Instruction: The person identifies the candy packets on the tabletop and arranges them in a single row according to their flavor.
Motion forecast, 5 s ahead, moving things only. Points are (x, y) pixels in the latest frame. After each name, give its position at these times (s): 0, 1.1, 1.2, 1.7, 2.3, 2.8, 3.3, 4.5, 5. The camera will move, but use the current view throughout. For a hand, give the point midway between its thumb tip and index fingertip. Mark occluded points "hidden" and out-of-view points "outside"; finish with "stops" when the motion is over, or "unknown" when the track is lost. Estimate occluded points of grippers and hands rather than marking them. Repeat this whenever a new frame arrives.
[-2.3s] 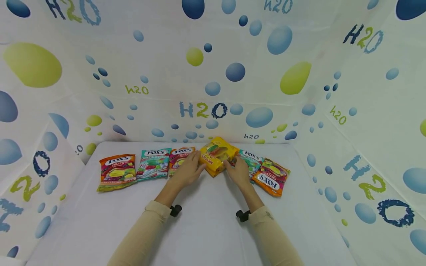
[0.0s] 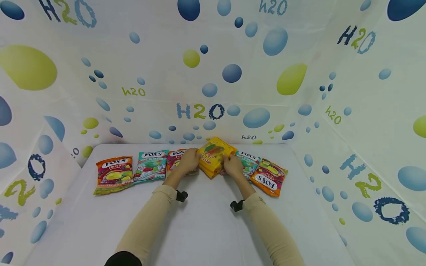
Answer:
yellow mango candy packet: (216, 157) (216, 155) (215, 155) (214, 154) (207, 156) (202, 161) (195, 165) (182, 176) (175, 179)
left hand: (194, 151) (196, 152) (195, 152) (193, 153) (186, 154) (179, 161) (171, 166) (155, 180) (149, 184)
right hand: (219, 159) (222, 155) (221, 155) (220, 155) (214, 156) (210, 160) (203, 163) (191, 173) (184, 176)

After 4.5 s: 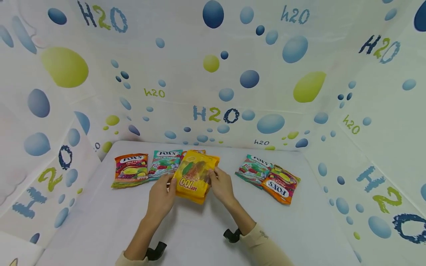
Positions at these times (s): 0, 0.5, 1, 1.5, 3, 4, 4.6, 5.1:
yellow mango candy packet: (196, 176) (189, 178) (183, 183) (173, 186) (148, 200) (133, 208) (125, 210) (121, 211)
left hand: (170, 178) (164, 181) (156, 185) (145, 187) (114, 204) (96, 215) (89, 218) (85, 220)
right hand: (204, 174) (198, 176) (191, 180) (183, 182) (158, 194) (145, 201) (138, 203) (133, 204)

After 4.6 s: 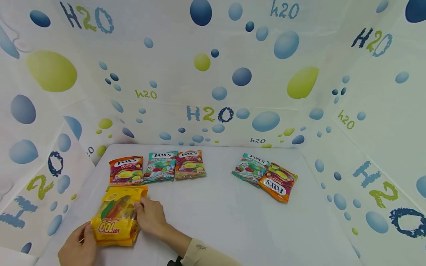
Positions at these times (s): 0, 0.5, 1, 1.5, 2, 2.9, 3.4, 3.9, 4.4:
yellow mango candy packet: (119, 215) (115, 216) (111, 217) (112, 217) (113, 218) (110, 219) stops
left hand: (82, 224) (78, 226) (74, 228) (74, 229) (76, 230) (92, 207) (124, 186) (141, 175) (144, 169)
right hand: (132, 207) (127, 208) (124, 208) (124, 208) (127, 210) (140, 197) (148, 183) (160, 171) (164, 166)

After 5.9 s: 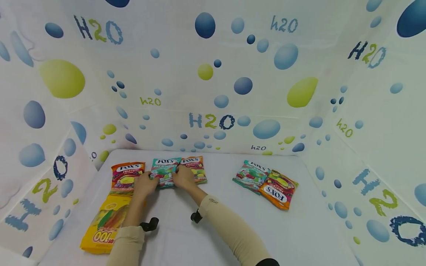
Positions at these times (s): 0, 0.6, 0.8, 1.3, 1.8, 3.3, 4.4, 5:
teal Fox's mint candy packet: (164, 172) (165, 172) (165, 171) (165, 170) (166, 170) (165, 179) (167, 191) (167, 200)
left hand: (149, 175) (148, 172) (148, 171) (148, 168) (147, 168) (146, 177) (146, 190) (146, 197)
right hand: (170, 173) (169, 170) (169, 170) (169, 169) (170, 170) (173, 178) (175, 191) (175, 199)

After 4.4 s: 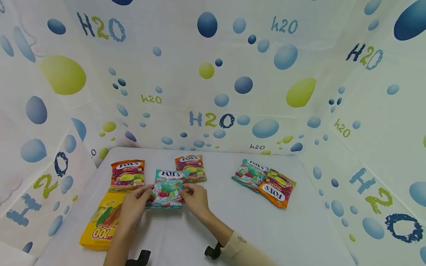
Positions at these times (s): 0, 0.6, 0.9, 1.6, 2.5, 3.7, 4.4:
teal Fox's mint candy packet: (167, 188) (168, 197) (168, 200) (168, 206) (166, 214) stops
left hand: (146, 187) (147, 194) (147, 198) (150, 204) (149, 211) (150, 220) (151, 215)
right hand: (175, 189) (175, 196) (175, 199) (173, 207) (171, 214) (173, 216) (175, 215)

